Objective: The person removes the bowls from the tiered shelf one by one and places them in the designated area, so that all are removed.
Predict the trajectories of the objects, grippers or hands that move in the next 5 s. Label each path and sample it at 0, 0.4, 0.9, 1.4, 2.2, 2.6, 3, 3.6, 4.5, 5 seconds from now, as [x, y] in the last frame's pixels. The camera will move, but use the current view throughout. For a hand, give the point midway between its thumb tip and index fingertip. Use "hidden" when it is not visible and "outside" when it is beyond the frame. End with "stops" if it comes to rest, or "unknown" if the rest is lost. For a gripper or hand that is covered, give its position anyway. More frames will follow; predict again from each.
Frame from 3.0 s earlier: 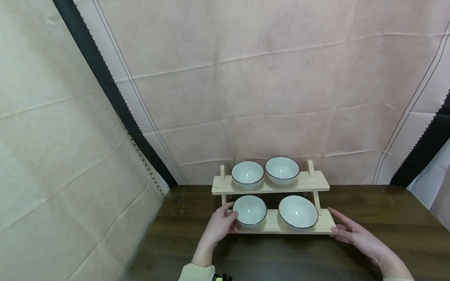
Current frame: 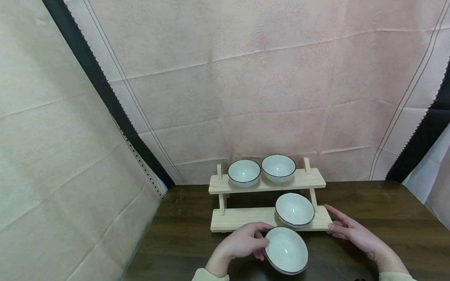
white bowl with dark rim: [286, 251] [305, 256] [316, 258] [321, 259] [329, 259] stops
left hand: [271, 236] [288, 241] [299, 244] [304, 246] [311, 247] [311, 248] [313, 248] [312, 248] [306, 243] [296, 229]

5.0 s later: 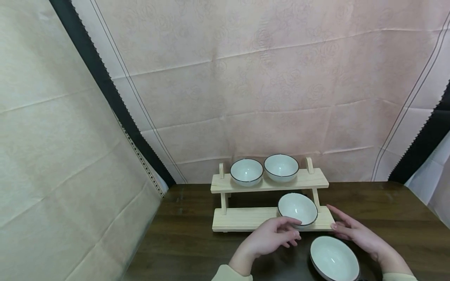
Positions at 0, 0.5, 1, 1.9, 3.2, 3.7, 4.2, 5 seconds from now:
left hand: [299, 229] [287, 214] [281, 206] [282, 204] [282, 205] [280, 207] stops

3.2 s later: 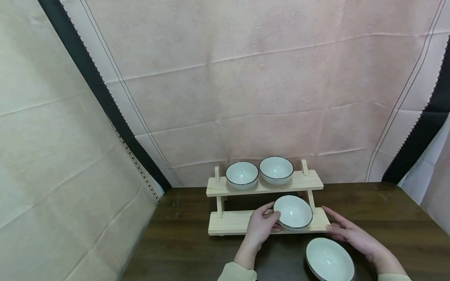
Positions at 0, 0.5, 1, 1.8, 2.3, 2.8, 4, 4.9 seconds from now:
white bowl with dark rim: [293, 212] [292, 213] [292, 213] [291, 213] [291, 213] [291, 213] [293, 221] [279, 242]
left hand: [277, 207] [276, 209] [276, 210] [276, 211] [275, 210] [276, 210] [276, 214] [264, 229]

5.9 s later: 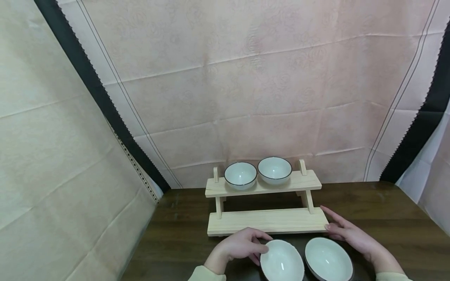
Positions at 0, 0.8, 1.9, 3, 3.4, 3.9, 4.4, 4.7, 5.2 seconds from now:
left hand: [270, 247] [271, 249] [271, 246] [267, 239] [255, 215] [234, 191] [224, 181] [226, 178] [227, 173]

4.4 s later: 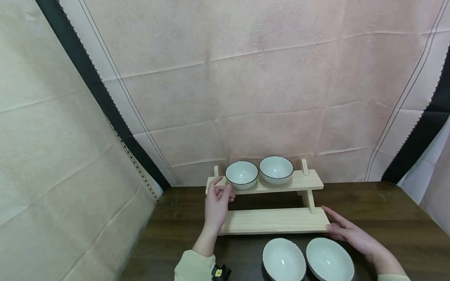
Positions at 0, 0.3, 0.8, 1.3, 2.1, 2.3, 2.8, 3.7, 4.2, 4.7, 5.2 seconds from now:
white bowl with dark rim: [242, 175] [242, 175] [241, 175] [242, 175] [240, 176] [240, 176] [239, 177] [239, 179] [239, 181] [241, 189] [246, 209]
left hand: [225, 180] [226, 177] [227, 172] [227, 173] [225, 176] [225, 176] [224, 177] [224, 179] [225, 181] [226, 188] [231, 203]

